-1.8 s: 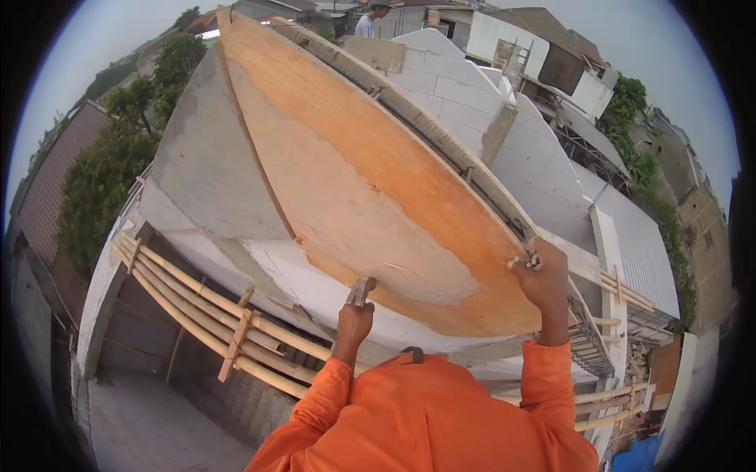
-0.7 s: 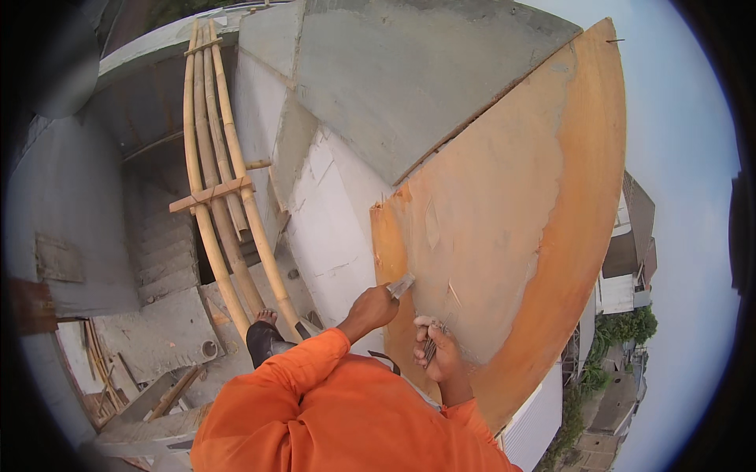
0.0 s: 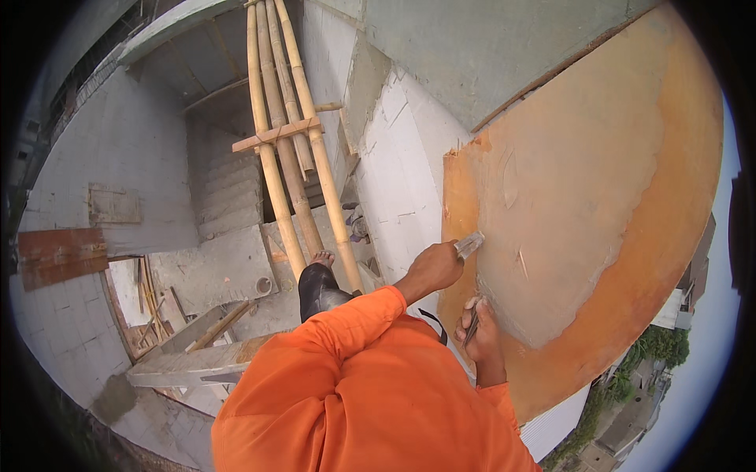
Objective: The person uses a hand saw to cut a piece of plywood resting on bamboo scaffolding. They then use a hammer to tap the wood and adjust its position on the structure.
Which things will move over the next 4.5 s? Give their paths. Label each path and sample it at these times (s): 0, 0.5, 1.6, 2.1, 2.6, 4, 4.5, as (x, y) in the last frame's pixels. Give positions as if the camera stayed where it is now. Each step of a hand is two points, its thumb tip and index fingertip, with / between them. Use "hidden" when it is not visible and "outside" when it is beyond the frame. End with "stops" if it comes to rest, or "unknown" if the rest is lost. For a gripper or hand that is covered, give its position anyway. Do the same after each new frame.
orange plywood board: (579, 224) (576, 229) (566, 228) (544, 221) (497, 187) (483, 202) (493, 195)
claw hammer with wooden handle: (468, 245) (468, 246) (452, 240) (442, 237) (437, 226) (443, 220) (455, 239)
bunch of nails: (471, 326) (457, 342) hidden (469, 350) (451, 344) (470, 388) (481, 396)
left hand: (457, 261)/(456, 252) (456, 260)/(453, 256) (447, 255)/(437, 256) (441, 253)/(445, 237) (439, 242)/(432, 238) (443, 243)/(441, 236) (456, 260)/(462, 242)
right hand: (482, 299)/(469, 307) (461, 330)/(459, 335) (453, 330)/(453, 339) (478, 327)/(468, 327) (458, 326)/(451, 322) (485, 391)/(483, 390) (494, 399)/(492, 400)

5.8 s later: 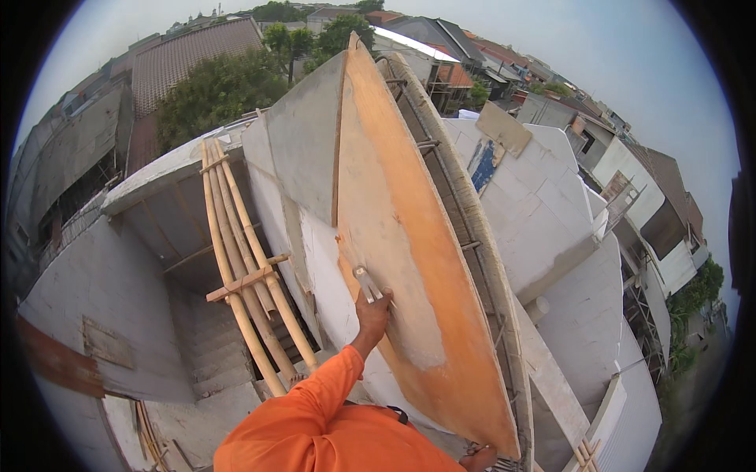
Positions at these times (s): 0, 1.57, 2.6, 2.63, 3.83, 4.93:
orange plywood board: (402, 265) (425, 254) (407, 288) (407, 294) (288, 372) (297, 416)
claw hammer with wooden handle: (367, 284) (453, 270) (411, 213) (410, 223) (253, 335) (229, 393)
left hand: (389, 290)/(382, 292) (449, 281)/(434, 276) (415, 205)/(417, 194) (412, 216)/(411, 203) (249, 338)/(235, 333) (239, 400)/(226, 396)
right hand: (485, 444)/(483, 449) (501, 435)/(502, 437) (483, 441)/(478, 442) (479, 445)/(475, 445) (379, 448)/(376, 448) (428, 429)/(431, 429)

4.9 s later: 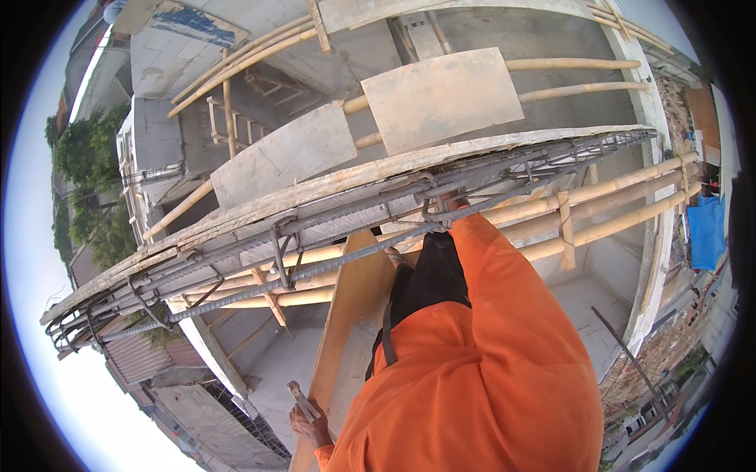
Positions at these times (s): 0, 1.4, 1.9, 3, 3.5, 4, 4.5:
orange plywood board: (348, 342) (352, 385) (342, 405) (365, 382) (375, 380) (320, 430) (323, 445)
claw hammer with wooden handle: (304, 405) (330, 409) (303, 435) (197, 301) (198, 296) stops
left hand: (311, 398)/(306, 406) (336, 412)/(335, 419) (315, 433)/(314, 442) (217, 282)/(205, 282) (228, 288)/(204, 279) outside outside
right hand: (439, 187)/(443, 180) (394, 301)/(373, 281) (359, 379)/(358, 365) (366, 382)/(356, 381) (372, 387)/(362, 383) (334, 381)/(338, 359) (322, 402)/(321, 385)

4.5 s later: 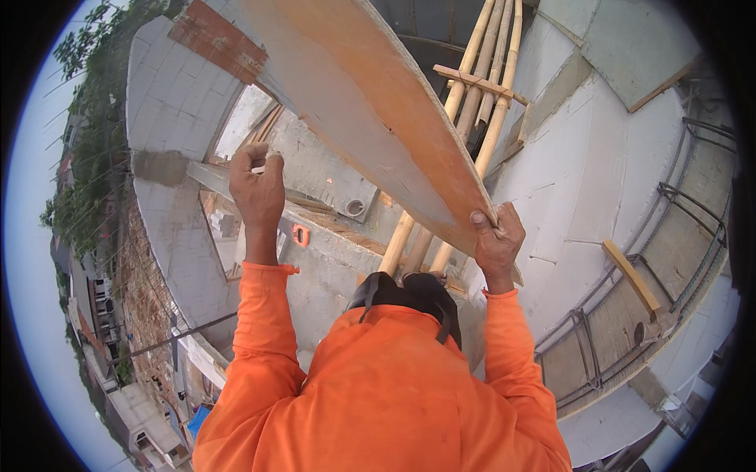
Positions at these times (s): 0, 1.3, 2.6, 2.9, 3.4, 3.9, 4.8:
orange plywood board: (372, 112) (374, 162) (437, 200) (413, 238) (424, 257) (423, 246) (400, 230)
hand saw with orange handle: (295, 234) (295, 234) (295, 234) (295, 234) (287, 228) (282, 228) (289, 205)
bunch of nails: (500, 232) (453, 197) hidden hidden hidden hidden hidden
left hand: (275, 158)/(266, 147) (299, 321)/(299, 324) (267, 246)/(266, 249) (293, 250)/(291, 252) (300, 248)/(294, 244) (298, 248)/(292, 241) (272, 232)/(274, 227)
right hand: (471, 212)/(482, 218) (423, 190)/(438, 191) (468, 230)/(481, 252) (458, 238)/(465, 256) (467, 237)/(473, 251) (469, 234)/(473, 251) (443, 249)/(446, 265)

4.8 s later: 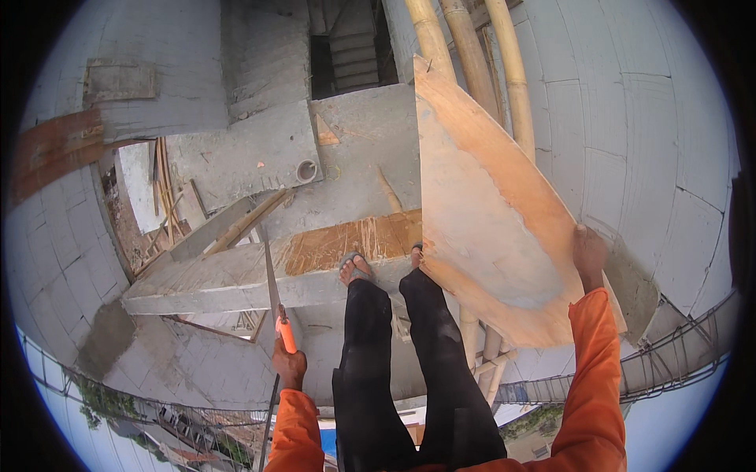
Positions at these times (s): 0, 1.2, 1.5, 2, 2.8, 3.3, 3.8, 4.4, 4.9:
orange plywood board: (496, 224) (434, 215) (442, 219) (428, 213) stops
hand saw with orange handle: (275, 295) (272, 286) (278, 304) (306, 297) (366, 286) (368, 291) (357, 179) (370, 150) (352, 168)
left hand: (292, 351)/(286, 340) (267, 347)/(265, 337) (275, 358)/(272, 350) (301, 344)/(294, 340) (366, 332)/(364, 322) (375, 337)/(369, 329) (372, 239)/(365, 235) (380, 213)/(374, 208) (377, 221)/(373, 222)
right hand: (580, 224)/(578, 235) (479, 244)/(488, 231) (471, 342)/(472, 338) (532, 339)/(533, 334) (514, 432)/(512, 430) (547, 332)/(546, 326) (450, 136)/(448, 133) (379, 100)/(379, 99) (370, 100)/(368, 102)

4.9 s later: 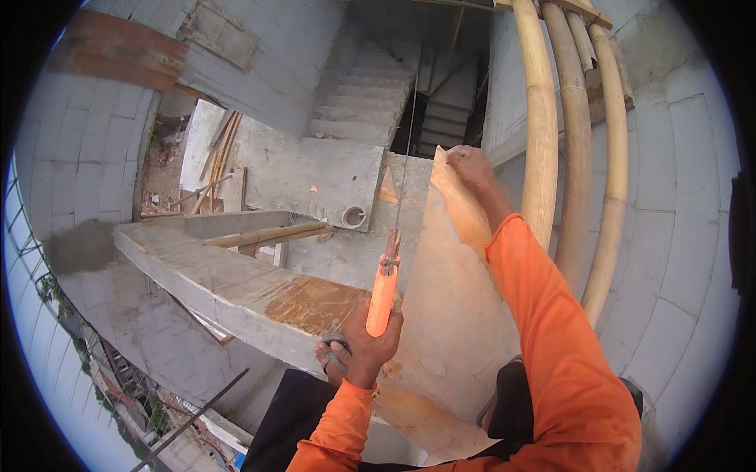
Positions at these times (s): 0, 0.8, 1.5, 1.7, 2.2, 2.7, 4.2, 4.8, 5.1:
orange plywood board: (455, 313) (455, 313) (455, 313) (452, 311) (442, 311) (491, 288) (497, 354) (482, 331) (480, 328)
hand saw with orange handle: (395, 230) (586, 238) (595, 205) stops
left hand: (396, 313)/(389, 313) (539, 300)/(545, 294) (456, 170)/(450, 163) (454, 171)/(447, 165) (440, 171)/(432, 167) (421, 216)/(398, 190) (435, 231)/(415, 216) (446, 225)/(430, 224) (454, 215)/(436, 201)
right hand: (455, 158)/(450, 160) (634, 110)/(628, 105) (537, 237)/(537, 221) (512, 275)/(507, 260) (507, 277)/(498, 261) unknown

